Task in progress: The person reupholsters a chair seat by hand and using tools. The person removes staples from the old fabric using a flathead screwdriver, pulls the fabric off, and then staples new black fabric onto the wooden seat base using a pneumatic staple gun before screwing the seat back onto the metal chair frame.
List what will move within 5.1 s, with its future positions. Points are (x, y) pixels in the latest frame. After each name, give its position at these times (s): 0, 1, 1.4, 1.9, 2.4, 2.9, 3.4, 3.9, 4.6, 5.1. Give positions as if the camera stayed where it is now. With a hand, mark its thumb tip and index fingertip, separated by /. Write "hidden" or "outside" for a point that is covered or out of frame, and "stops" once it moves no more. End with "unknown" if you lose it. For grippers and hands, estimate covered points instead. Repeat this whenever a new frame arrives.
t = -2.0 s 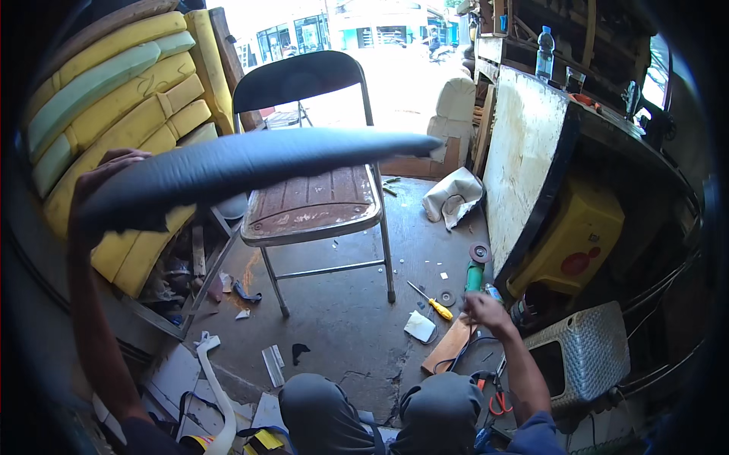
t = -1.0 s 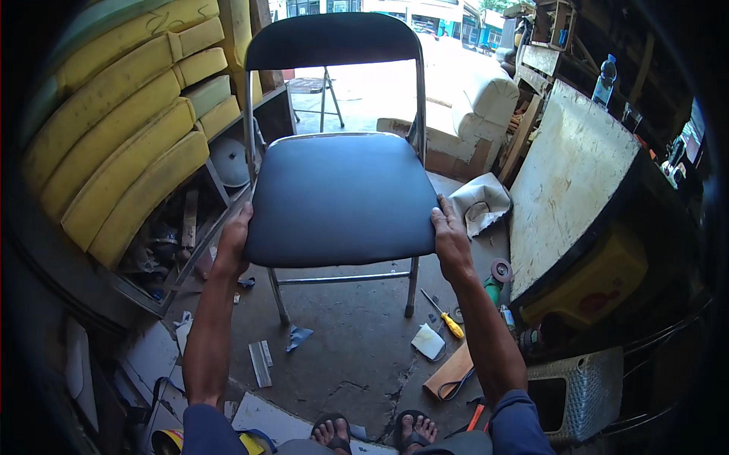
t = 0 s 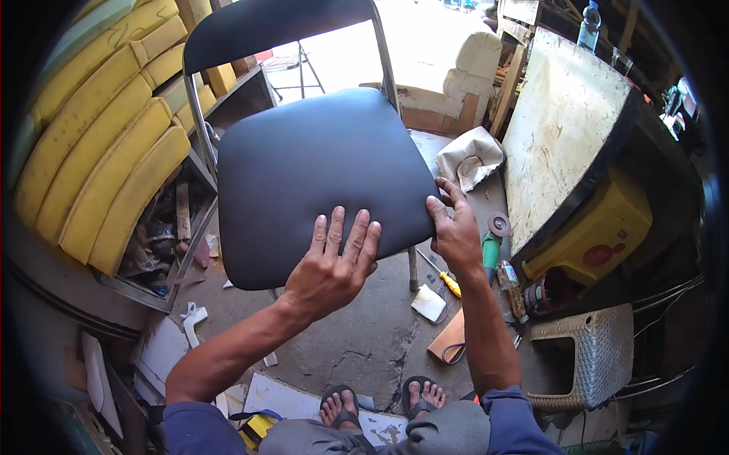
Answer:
black upholstered seat pad with wooden base: (321, 182) (197, 323) (376, 420) (370, 425) (387, 403) (343, 353) (350, 346) (331, 349) (336, 347) (339, 350)
orange-handled scissors: (510, 393) (510, 393) (510, 393) (510, 393) (510, 393) (511, 370) (511, 349) (493, 389) (506, 371) (480, 379)
right hand: (432, 196)/(436, 182) (584, 50)/(517, 34) (457, 319)/(458, 260) (388, 357)/(403, 341) (458, 329)/(447, 288) (500, 360)/(506, 355) (505, 355)/(509, 342) (461, 386)/(459, 371) (462, 364)/(465, 349) (455, 350)/(448, 347)

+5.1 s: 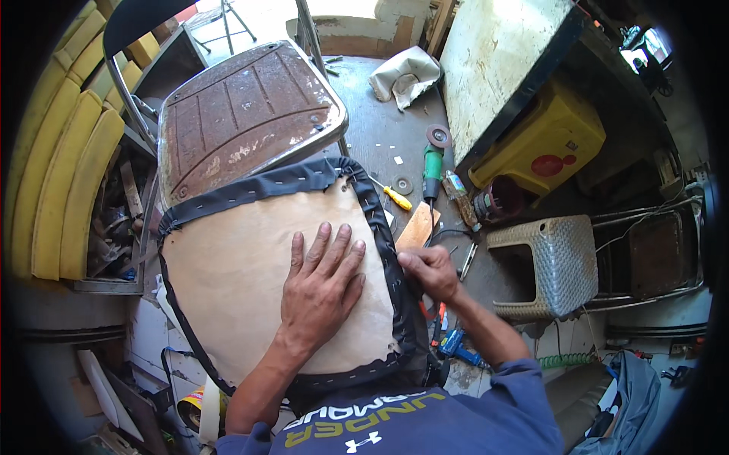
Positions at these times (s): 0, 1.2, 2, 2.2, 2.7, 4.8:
orange-handled scissors: (424, 287) (446, 217) (455, 260) (450, 252) (454, 256) (439, 329)
right hand: (398, 262)/(392, 260) (392, 223)/(402, 218) (407, 270)/(406, 258) (400, 265)/(414, 262) (396, 268)/(417, 264) (410, 324)/(427, 323)

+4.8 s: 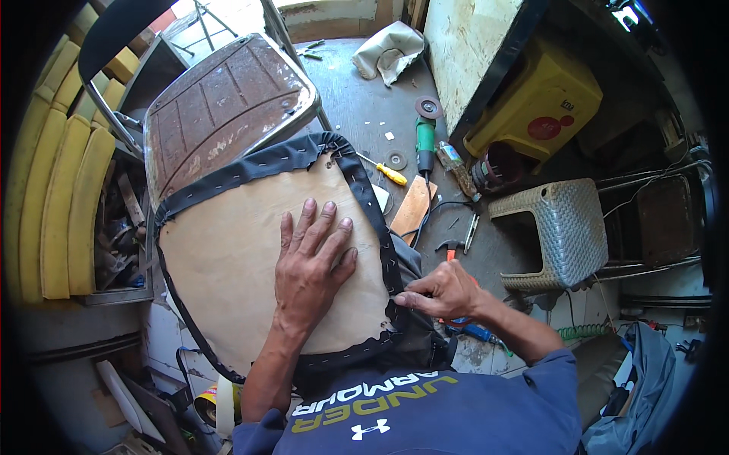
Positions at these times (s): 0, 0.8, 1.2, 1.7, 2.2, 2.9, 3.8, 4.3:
black upholstered seat pad with wooden base: (273, 257) (274, 255) (275, 260) (278, 261) (273, 261) (270, 263) (283, 265) (290, 262)
orange-handled scissors: (439, 307) (466, 311) (447, 302) hidden hidden (436, 261) stops
left hand: (346, 253)/(346, 224) (346, 254)/(347, 224) (342, 251)/(340, 222) (346, 255)/(347, 227) (377, 249)/(382, 235) (408, 283)/(422, 247) (362, 198)/(353, 191) (358, 200)/(353, 191)
right hand: (402, 304)/(422, 303) (405, 307)/(425, 304) (393, 306)/(427, 309) (414, 256)/(425, 242) (403, 246)/(406, 235) (457, 197)/(462, 184) (391, 255)/(397, 255) (393, 266)/(406, 261)

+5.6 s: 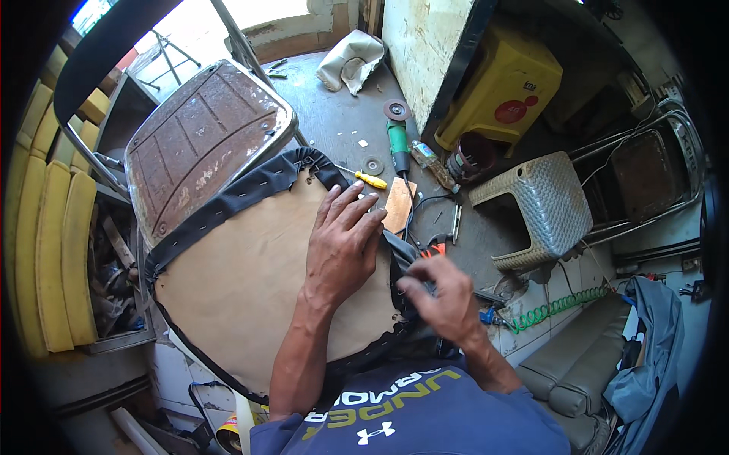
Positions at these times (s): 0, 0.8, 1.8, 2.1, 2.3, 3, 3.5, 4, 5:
black upholstered seat pad with wooden base: (273, 273) (272, 273) (295, 284) (371, 242) (386, 245) (241, 390) (253, 360) (271, 337) (274, 380)
left hand: (376, 227)/(382, 212) (382, 229)/(385, 214) (425, 266)/(402, 272) (479, 185)/(453, 197) (389, 65)/(403, 98) (155, 369)/(192, 384) (201, 316)/(230, 317) (210, 340)/(231, 332) (226, 342)/(251, 330)
right hand: (409, 277)/(418, 271) (427, 296)/(431, 290) (436, 255)/(439, 249) (475, 143)/(426, 102) (458, 91)/(409, 28) (167, 268)/(199, 245) (190, 234)/(212, 219) (344, 398)/(316, 376) (216, 360)/(194, 325)

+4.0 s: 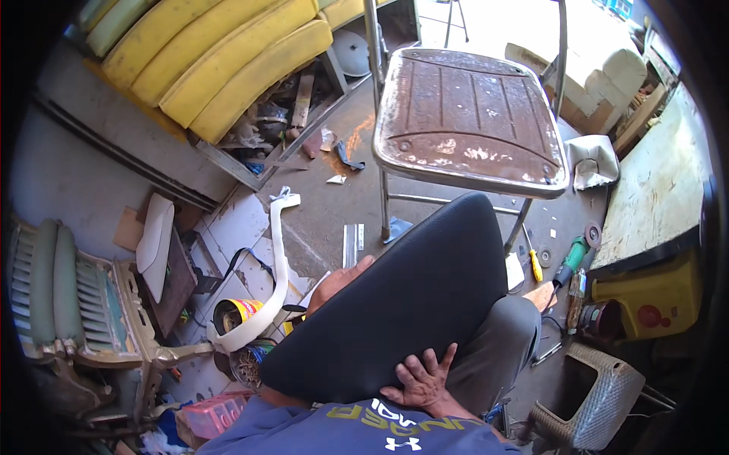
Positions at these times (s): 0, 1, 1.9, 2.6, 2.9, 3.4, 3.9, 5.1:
black upholstered seat pad with wooden base: (399, 307) (400, 353) (401, 328) (394, 350) (433, 325) (532, 336) (481, 309) (469, 294)
blue pneumatic staple gun: (531, 441) (531, 441) (531, 441) hidden hidden hidden (487, 407) (543, 395)
left hand: (356, 261)/(379, 274) (382, 283)/(409, 295) (367, 283)/(374, 276) (356, 303)/(381, 314) (378, 326)/(406, 327) (575, 380)/(566, 378) (519, 377)/(516, 372) (512, 394)/(506, 374)
right hand: (376, 393)/(386, 362) (410, 310)/(422, 266) (384, 270)/(405, 260) (386, 265)/(395, 253) (348, 378)/(353, 335) (499, 415)/(510, 412) (485, 420)/(502, 411) (539, 403)/(557, 385)

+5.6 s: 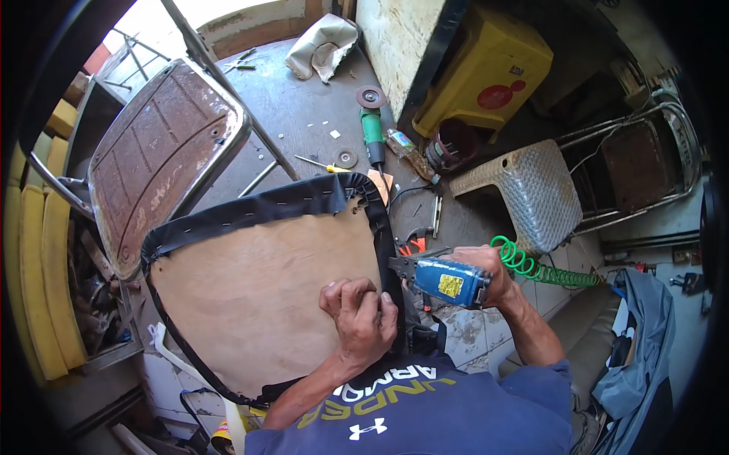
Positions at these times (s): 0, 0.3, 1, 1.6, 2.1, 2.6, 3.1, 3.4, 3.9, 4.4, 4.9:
black upholstered seat pad with wooden base: (268, 287) (272, 284) (272, 288) (268, 291) (268, 290) (265, 290) (280, 299) (269, 309) (213, 287) (197, 30) (133, 194)
blue pneumatic staple gun: (447, 281) (440, 283) (446, 311) (447, 321) (450, 325) (436, 341) (461, 292) (441, 320) (441, 320) (441, 320) hidden
left hand: (385, 299)/(377, 303) (383, 296)/(376, 299) (383, 315)/(375, 316) (388, 326)/(378, 327) (388, 334)/(387, 328) (380, 330)/(380, 324) (165, 334)/(142, 330) (167, 356)/(186, 345) (122, 355)/(141, 341) (118, 370)/(109, 345) (166, 359)/(166, 345)
right hand: (443, 299)/(438, 265) (442, 297)/(434, 267) (449, 325)/(440, 295) (447, 334)/(440, 306) (451, 336)/(444, 310) (439, 346)/(432, 323) (465, 305)/(469, 281) (425, 284)/(430, 266) (381, 262)/(365, 222) (502, 115)/(510, 63) (216, 226)/(180, 206)

